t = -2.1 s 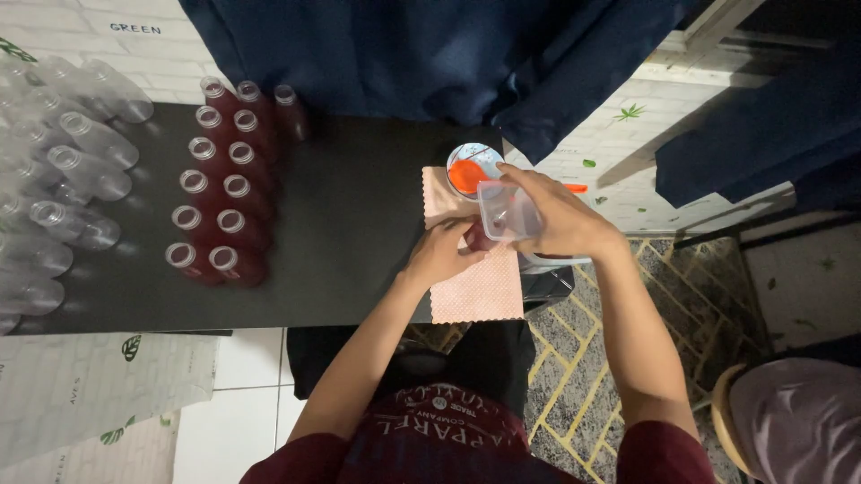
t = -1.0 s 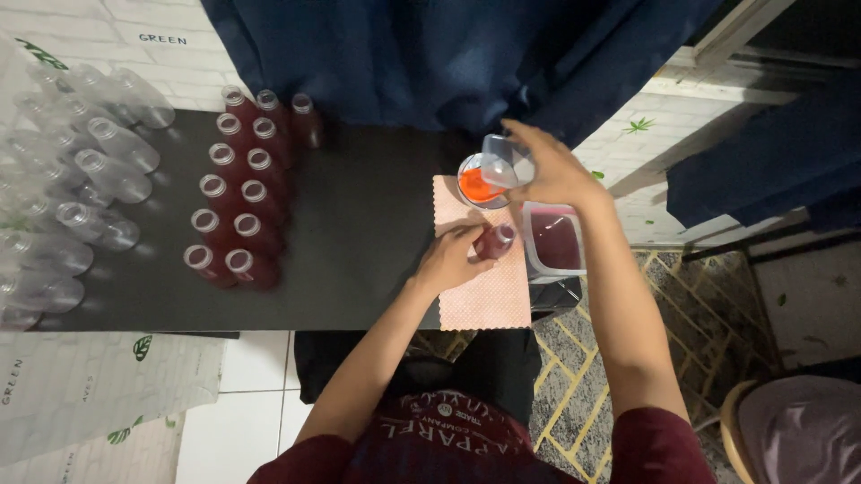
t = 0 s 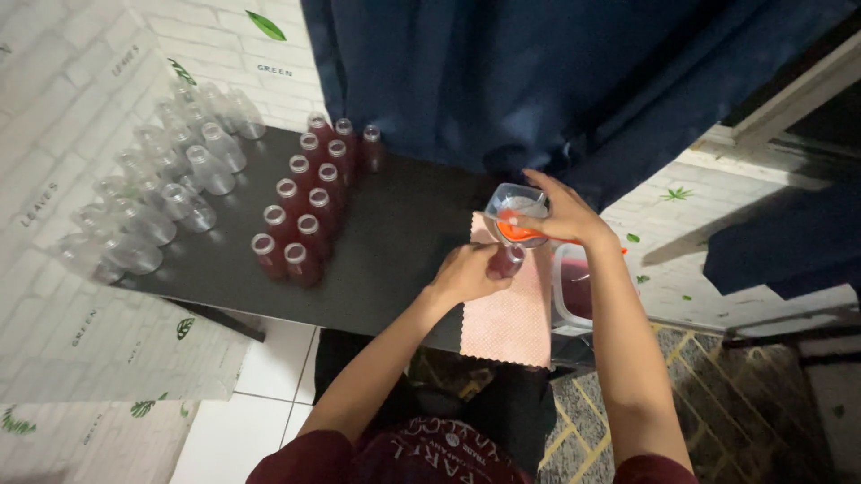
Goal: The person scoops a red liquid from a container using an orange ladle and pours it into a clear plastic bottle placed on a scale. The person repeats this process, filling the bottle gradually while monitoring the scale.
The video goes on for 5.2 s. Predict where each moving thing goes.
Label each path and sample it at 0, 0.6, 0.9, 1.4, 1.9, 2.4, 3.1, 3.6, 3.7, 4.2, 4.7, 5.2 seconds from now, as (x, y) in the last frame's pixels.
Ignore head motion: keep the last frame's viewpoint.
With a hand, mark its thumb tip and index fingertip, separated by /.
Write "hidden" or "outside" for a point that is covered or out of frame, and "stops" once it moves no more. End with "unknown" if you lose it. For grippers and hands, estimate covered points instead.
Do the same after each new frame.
plastic bottle of red liquid: (506, 261) (433, 223) (401, 214) (388, 206) (376, 173) (376, 170) (374, 167) (375, 165) (375, 165) (359, 180) stops
left hand: (511, 284)/(502, 257) (447, 243)/(431, 217) (420, 233)/(402, 210) (400, 223)/(380, 200) (408, 221)/(374, 192) (401, 229)/(379, 193) (399, 229)/(379, 191) (400, 230)/(382, 192) (400, 231)/(381, 192) (408, 239)/(388, 208) (299, 218)/(288, 213) (206, 219)/(172, 205)
right hand: (512, 222)/(526, 172) (491, 210)/(494, 173) (414, 235)/(426, 193) (394, 221)/(406, 201) (383, 193)/(400, 175) (388, 199)/(400, 175) (388, 196)/(397, 175) (387, 194)/(396, 175) (387, 194)/(397, 175) (412, 192)/(418, 172) (383, 187)/(386, 171) (227, 220)/(210, 197)

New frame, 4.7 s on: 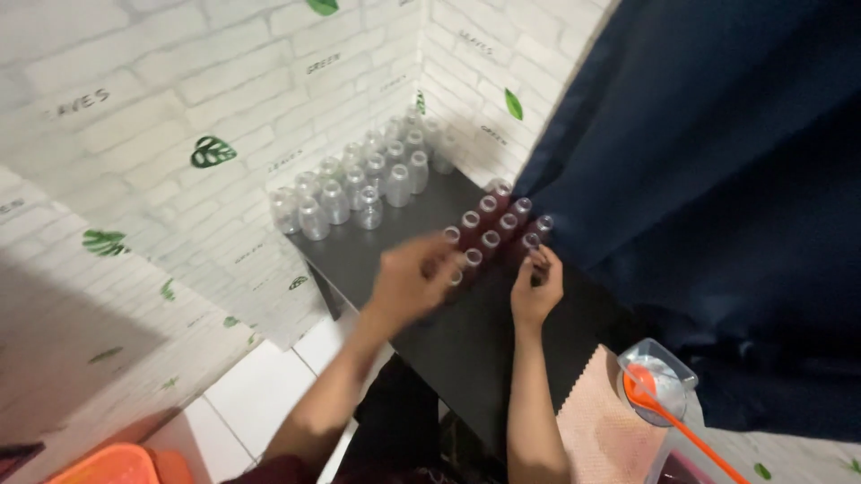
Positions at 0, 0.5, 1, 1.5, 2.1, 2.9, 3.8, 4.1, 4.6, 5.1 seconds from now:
clear square plastic funnel: (658, 370) (658, 370) (658, 370) (658, 370) (658, 370) (658, 370) (677, 431) (646, 420) (631, 415) (631, 416)
clear plastic bottle: (369, 207) (364, 203) (374, 201) (433, 181) (536, 287) (594, 406) (585, 409) (576, 413) stops
orange ladle: (677, 423) (677, 423) (677, 423) (677, 423) (677, 423) (677, 423) (677, 423) (677, 423) (677, 423) (702, 437)
left hand: (462, 258)/(454, 247) (375, 208)/(358, 184) (377, 200)/(369, 179) (442, 198)/(419, 149) (560, 309)/(553, 267) (606, 433)/(617, 389) (588, 431)/(602, 390) stops
right hand: (531, 258)/(542, 246) (393, 219)/(391, 194) (385, 220)/(388, 182) (424, 184)/(436, 170) (533, 317)/(565, 271) (649, 412)/(668, 408) (673, 475)/(682, 482) (636, 458)/(648, 462) outside/(703, 482) (714, 438)/(698, 433)

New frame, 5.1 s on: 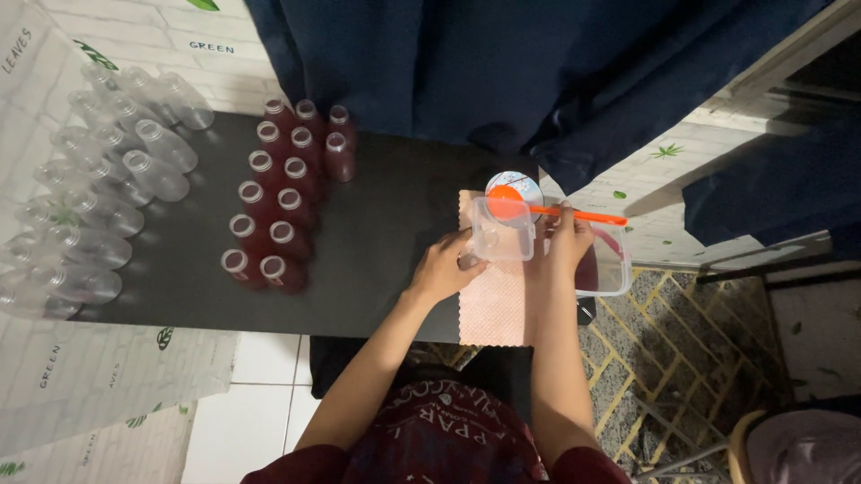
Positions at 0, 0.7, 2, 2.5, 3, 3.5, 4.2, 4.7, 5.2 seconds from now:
clear square plastic funnel: (503, 230) (518, 235) (550, 239) stops
clear plastic bottle: (471, 254) (485, 260) (511, 262) stops
orange ladle: (552, 210) (632, 248) (600, 248) (585, 253) (611, 250) (611, 246) (630, 256) (694, 253) (665, 252)
left hand: (487, 266)/(474, 230) (501, 272)/(492, 240) (533, 278)/(508, 263) (533, 275)/(508, 264) (527, 275)/(506, 258) (528, 277)/(506, 262) (529, 274)/(514, 252) (521, 276)/(521, 238) (519, 278)/(519, 239)
right hand: (562, 203)/(551, 207) (643, 242)/(643, 239) (591, 251)/(602, 260) (583, 256)/(584, 257) (597, 250)/(604, 259) (629, 249)/(624, 251) (653, 264)/(645, 264) (737, 265)/(717, 266) (716, 268)/(701, 267)

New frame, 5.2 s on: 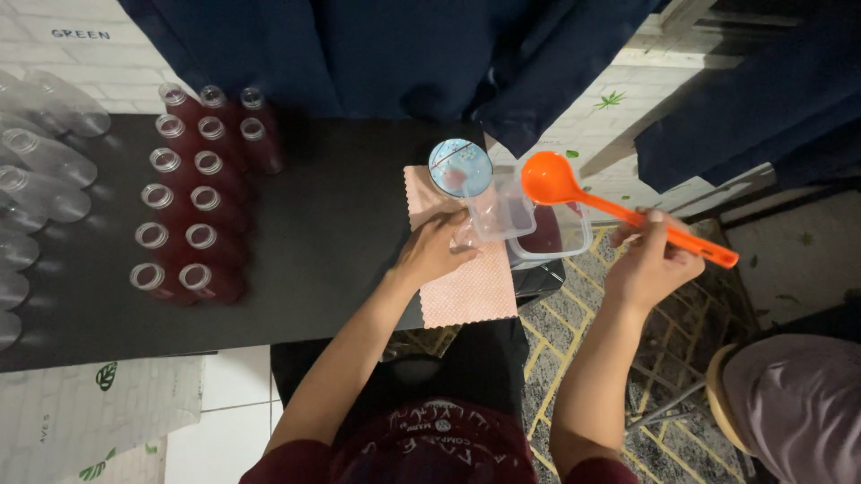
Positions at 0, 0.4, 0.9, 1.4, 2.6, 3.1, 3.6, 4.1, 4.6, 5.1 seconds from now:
orange ladle: (605, 206) (582, 217) (574, 220) (623, 193) (551, 213) (553, 216) (562, 212) (558, 209) (569, 209) (580, 211)
right hand: (654, 213)/(640, 215) (622, 231)/(615, 227) (611, 245)/(603, 240) (666, 197)/(658, 204) (538, 223)/(546, 229) (540, 217)/(539, 217) (553, 213)/(560, 226) (568, 209)/(563, 221) (590, 212)/(582, 214) (607, 213)/(598, 212)

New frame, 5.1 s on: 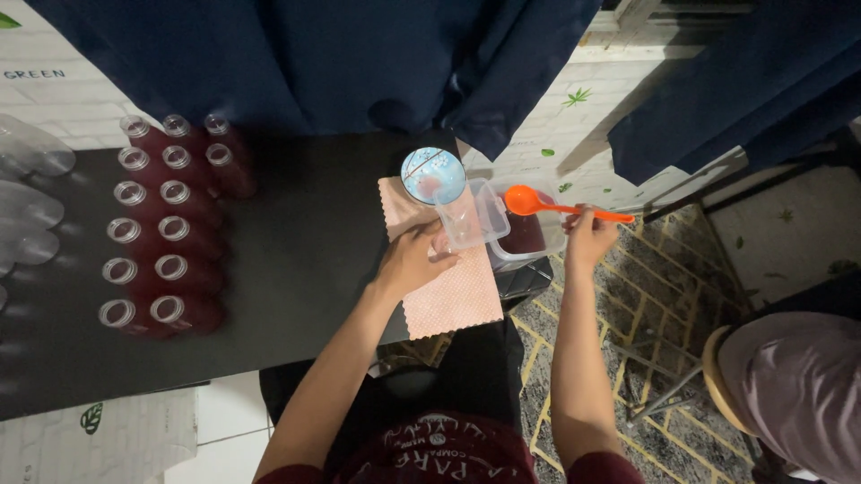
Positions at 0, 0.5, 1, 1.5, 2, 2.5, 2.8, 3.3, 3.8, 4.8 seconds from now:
orange ladle: (558, 208) (575, 218) (583, 229) (597, 216) (547, 218) (544, 217) (577, 202) (532, 207) stops
right hand: (585, 208)/(576, 208) (607, 221)/(596, 224) (607, 237)/(595, 238) (637, 226)/(625, 226) (585, 229)/(575, 224) (579, 240)/(575, 230) (613, 214)/(604, 214) (539, 207)/(538, 211) (516, 221)/(525, 229) (518, 220)/(527, 229)

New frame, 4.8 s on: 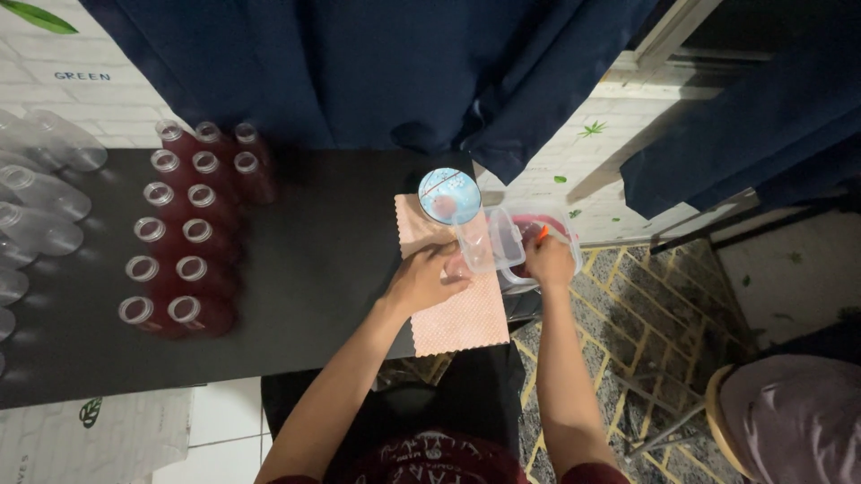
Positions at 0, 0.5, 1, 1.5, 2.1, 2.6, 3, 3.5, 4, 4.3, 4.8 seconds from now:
orange ladle: (541, 235) (544, 235) (552, 235) (569, 238) (591, 247) (611, 252) (635, 246) (568, 244) (560, 245) (557, 246) (579, 234)
right hand: (531, 242)/(538, 252) (550, 237)/(548, 249) (570, 240)/(559, 245) (595, 242)/(584, 242) (623, 258)/(612, 261) (642, 266)/(636, 270) (670, 264)/(662, 265) (609, 257)/(599, 258) (598, 268)/(590, 261) (596, 271)/(589, 262) (608, 237)/(596, 241)

